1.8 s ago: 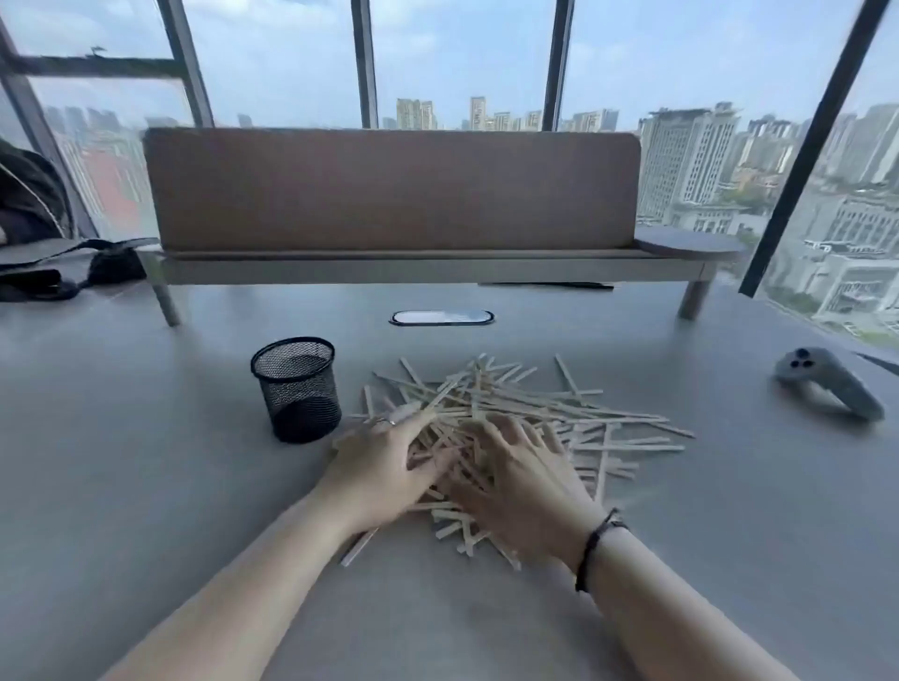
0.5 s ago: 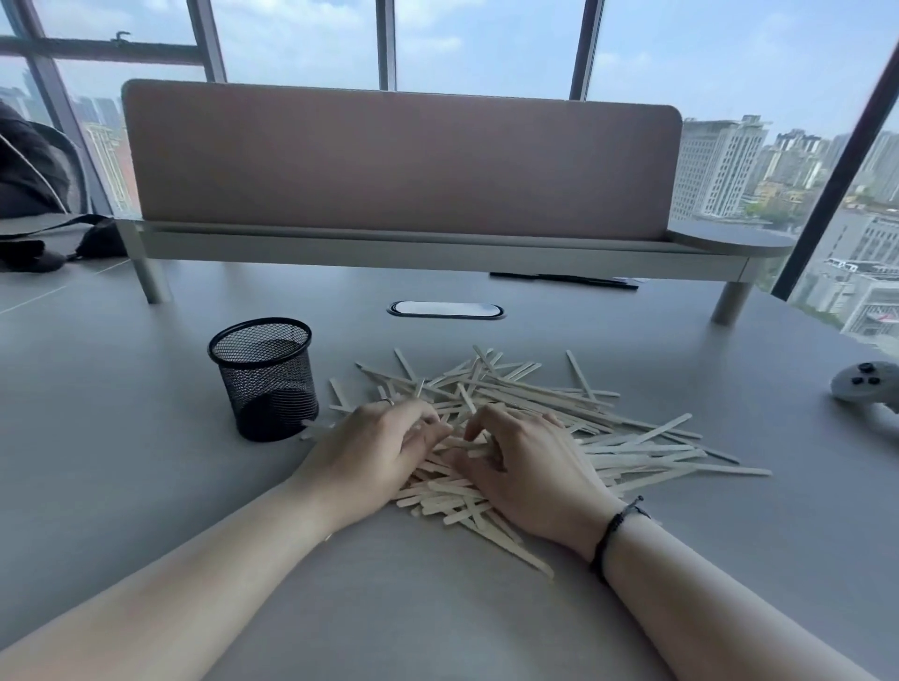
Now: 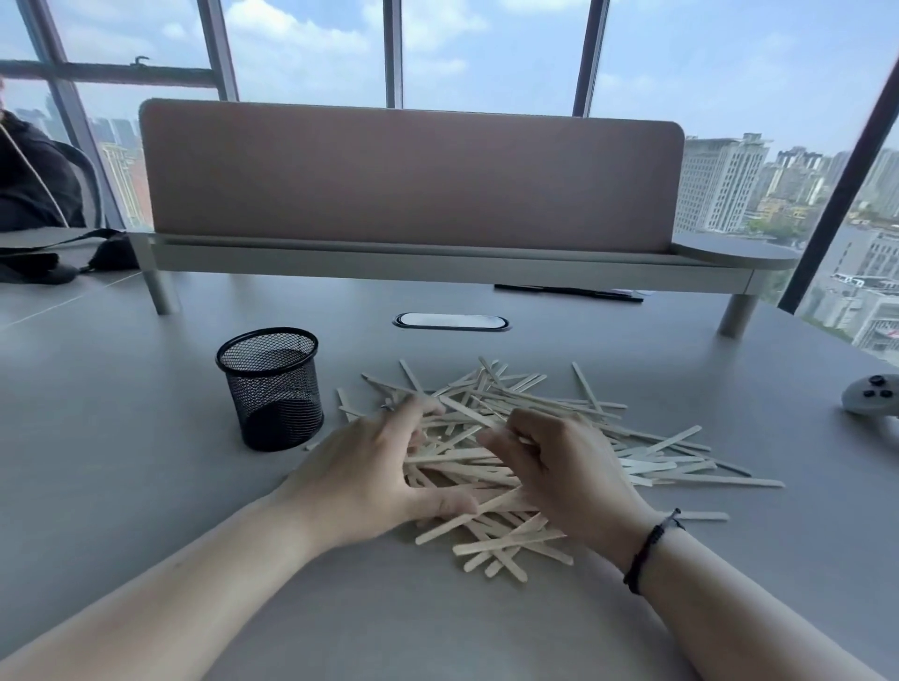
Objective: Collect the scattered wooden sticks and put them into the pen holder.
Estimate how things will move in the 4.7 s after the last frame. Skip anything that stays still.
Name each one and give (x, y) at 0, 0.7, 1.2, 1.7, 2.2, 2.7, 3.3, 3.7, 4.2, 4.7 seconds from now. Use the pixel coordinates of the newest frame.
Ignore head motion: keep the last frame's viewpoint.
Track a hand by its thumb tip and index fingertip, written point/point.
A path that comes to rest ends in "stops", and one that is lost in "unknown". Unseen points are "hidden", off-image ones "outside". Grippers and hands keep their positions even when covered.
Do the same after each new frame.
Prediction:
pile of wooden sticks: (499, 452) (494, 462) (482, 466) stops
bundle of wooden sticks: hidden (383, 438) (329, 382) (329, 426) (357, 452) (382, 476) (387, 403) (374, 421) (370, 408) (382, 450)
bundle of wooden sticks: (492, 424) (494, 426) (519, 426) (502, 452) (548, 412) (626, 362) (626, 378) (606, 387) (629, 373) (567, 444)
left hand: (477, 509)/(445, 408) (442, 442)/(445, 436) (382, 346)/(314, 410) (372, 360)/(331, 407) (538, 577)/(477, 496) (451, 490)/(481, 475) (402, 394)/(416, 383) (421, 384)/(430, 415) (400, 355)/(370, 434) (443, 404)/(390, 448)
right hand: (481, 433)/(532, 459) (481, 431)/(520, 456) (481, 435)/(506, 425) (475, 454)/(484, 420) (513, 389)/(527, 422) (595, 314)/(561, 372) (586, 331)/(588, 392) (579, 342)/(569, 418) (612, 308)/(623, 397) (520, 376)/(570, 436)

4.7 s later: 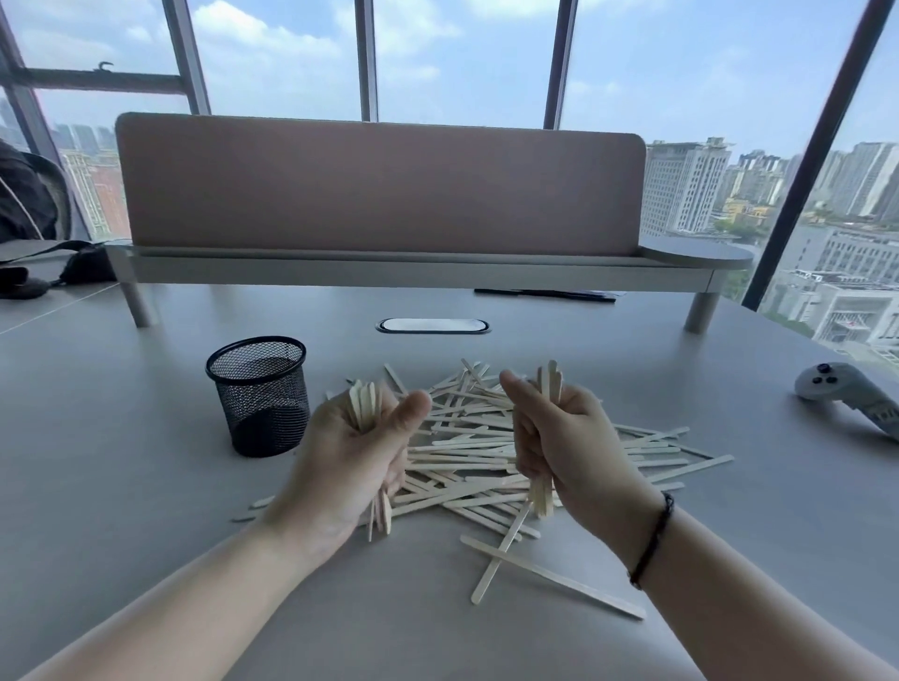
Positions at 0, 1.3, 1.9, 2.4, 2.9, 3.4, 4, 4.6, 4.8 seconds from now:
bundle of wooden sticks: (372, 449) (212, 317) (270, 359) (270, 359) (270, 359) hidden hidden hidden hidden
bundle of wooden sticks: (545, 435) (268, 306) (294, 363) (294, 363) (294, 363) hidden hidden hidden hidden
bundle of wooden sticks: hidden hidden hidden hidden hidden hidden (394, 438) (315, 357) (306, 365)
left hand: (430, 402)/(381, 446) (212, 216)/(202, 263) (396, 461)/(366, 398) (470, 495)/(428, 407) (455, 477)/(433, 440) (436, 474)/(429, 427) (392, 438)/(383, 445) (340, 335)/(324, 404) (334, 343)/(326, 415)
right hand: (500, 375)/(547, 428) (244, 217)/(250, 263) (398, 381)/(389, 376) (487, 464)/(503, 398) (482, 456)/(496, 402) (483, 447)/(502, 425) (489, 438)/(531, 448) (479, 453)/(538, 451) (477, 448)/(536, 451)

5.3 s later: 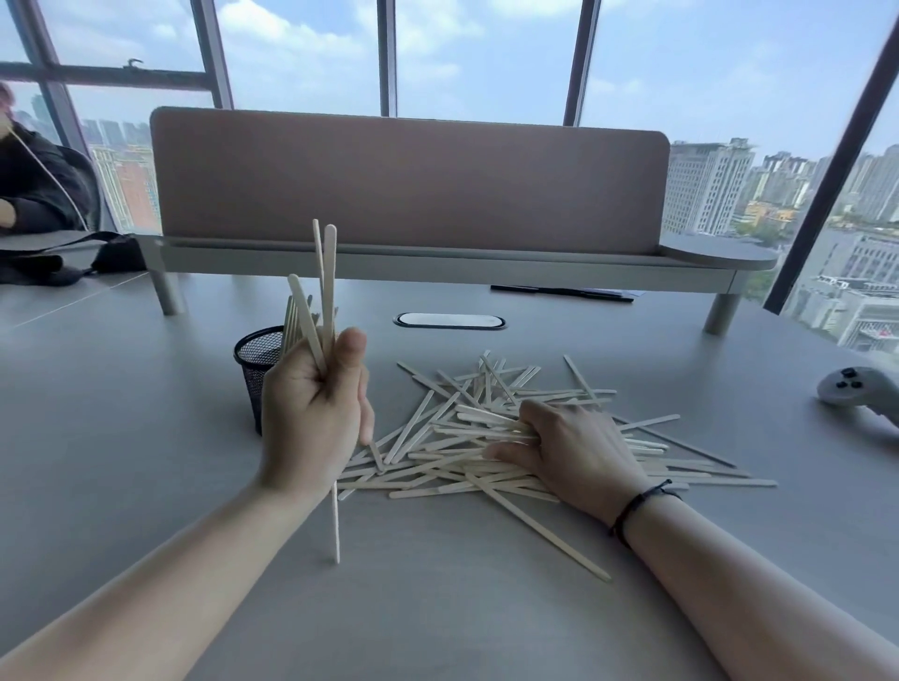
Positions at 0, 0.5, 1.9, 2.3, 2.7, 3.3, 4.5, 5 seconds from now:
pile of wooden sticks: (485, 438) (485, 438) (485, 438) (485, 438) (485, 438) (485, 438) (504, 433) (498, 431)
bundle of wooden sticks: (326, 358) (338, 364) (351, 416) (352, 442) (289, 375) (263, 357) hidden hidden
bundle of wooden sticks: (520, 425) (509, 429) (444, 437) (445, 444) (412, 394) (285, 324) hidden hidden
left hand: (353, 331)/(342, 392) (361, 335)/(352, 400) (389, 351)/(382, 387) (393, 362)/(360, 417) (281, 261)/(261, 338) (246, 243)/(254, 265) (464, 469)/(467, 419) (480, 471)/(448, 394)
right hand: (485, 451)/(544, 439) (496, 438)/(535, 440) (399, 365)/(422, 422) (404, 366)/(444, 417) (376, 307)/(423, 349) (271, 225)/(275, 262) (492, 440)/(505, 401) (475, 447)/(491, 418)

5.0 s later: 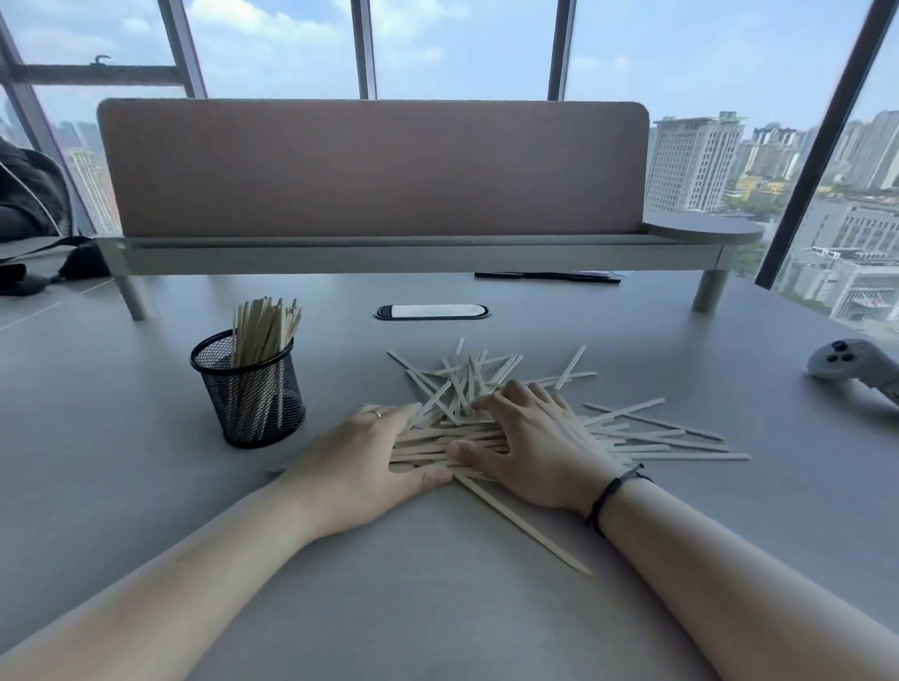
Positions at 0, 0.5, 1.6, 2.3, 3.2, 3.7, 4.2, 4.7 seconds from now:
bundle of wooden sticks: hidden (387, 443) (390, 428) (371, 418) (367, 403) (306, 365) (322, 430) (324, 438)
bundle of wooden sticks: hidden (486, 432) (489, 429) (492, 415) (492, 410) (492, 339) (417, 411) (397, 431)
left hand: (455, 470)/(423, 389) (426, 444)/(426, 396) (438, 455)/(401, 440) (396, 427)/(355, 413) (384, 402)/(342, 418) (350, 338)/(312, 401) (372, 355)/(342, 410) (374, 357)/(320, 406)
right hand: (450, 444)/(470, 412) (441, 432)/(490, 428) (425, 444)/(487, 417) (459, 424)/(487, 400) (478, 402)/(512, 417) (471, 249)/(504, 338) (395, 321)/(434, 373) (377, 343)/(413, 396)

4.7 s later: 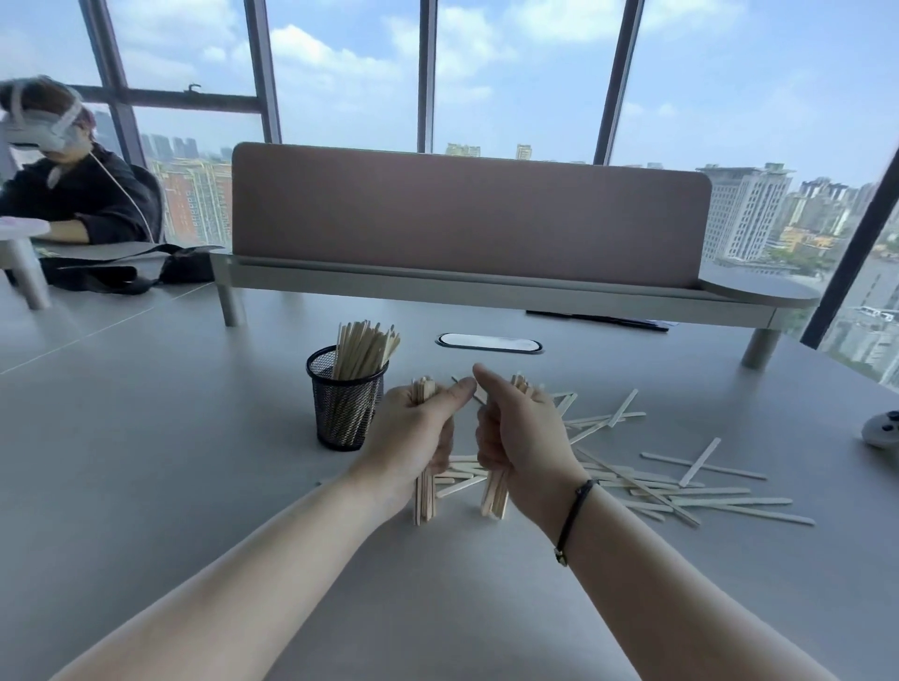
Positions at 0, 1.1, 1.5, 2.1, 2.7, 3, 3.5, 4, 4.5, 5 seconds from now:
pile of wooden sticks: (597, 470) (597, 470) (597, 470) (563, 471) (535, 463) (534, 461) (531, 447) (533, 446) (530, 457) (538, 456)
bundle of wooden sticks: (424, 449) (329, 355) hidden hidden hidden hidden hidden hidden hidden hidden
bundle of wooden sticks: (504, 449) (363, 351) hidden hidden hidden hidden hidden hidden hidden hidden
left hand: (473, 384)/(431, 421) (459, 399)/(455, 383) (525, 509)/(481, 415) (568, 531)/(528, 414) (532, 484)/(522, 426) (524, 470)/(540, 439) (517, 456)/(524, 439) (516, 460)/(510, 425) (531, 475)/(516, 415) (534, 492)/(506, 412)
right hand: (474, 372)/(509, 422) (455, 359)/(460, 355) (614, 454)/(630, 424) (548, 450)/(560, 428) (522, 412)/(518, 421) (486, 379)/(473, 378) (496, 384)/(521, 420) (545, 396)/(559, 415) (542, 419)/(543, 413) (590, 416)/(614, 440)

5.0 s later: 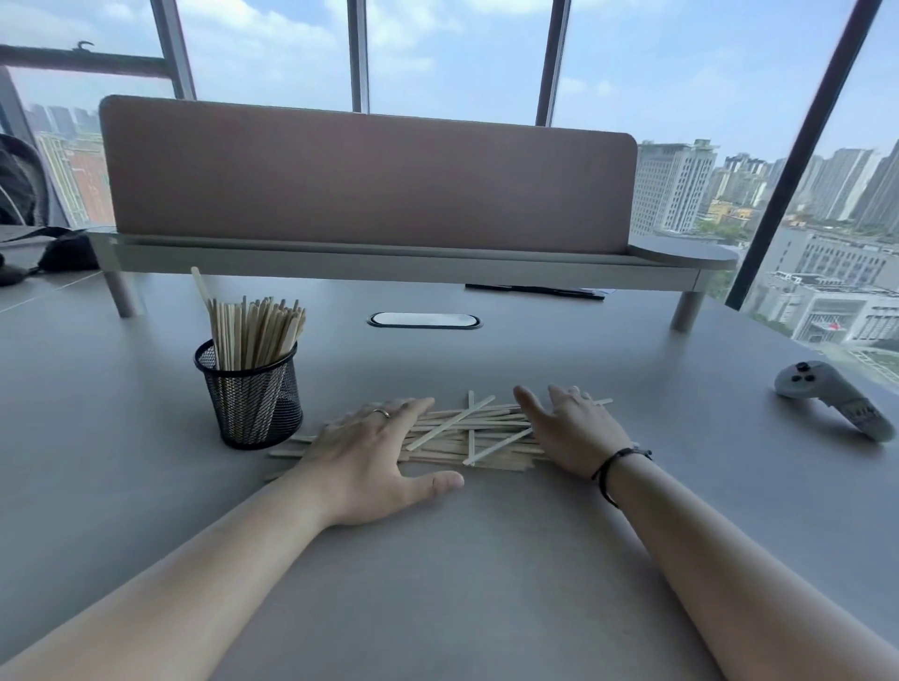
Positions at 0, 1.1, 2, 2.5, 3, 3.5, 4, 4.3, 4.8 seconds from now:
pile of wooden sticks: (464, 435) (453, 439) (438, 454) stops
bundle of wooden sticks: hidden (403, 435) (385, 416) (381, 396) (325, 327) (264, 332) (335, 365) (367, 397) (356, 426)
bundle of wooden sticks: hidden (479, 433) (491, 412) (486, 413) (488, 403) (509, 372) (443, 347) (436, 386) (437, 434)
left hand: (459, 474)/(433, 391) (431, 440)/(436, 422) (418, 422)/(380, 417) (412, 406)/(372, 417) (347, 330)/(331, 376) (304, 318)/(291, 340) (376, 319)/(358, 378) (411, 361)/(371, 421) (397, 343)/(359, 417)
right hand: (520, 389)/(547, 411) (433, 451)/(465, 435) (449, 425)/(499, 412) (454, 415)/(513, 429) (465, 400)/(522, 424) (485, 365)/(530, 398) (407, 303)/(422, 371) (393, 354)/(405, 411) (408, 343)/(431, 400)

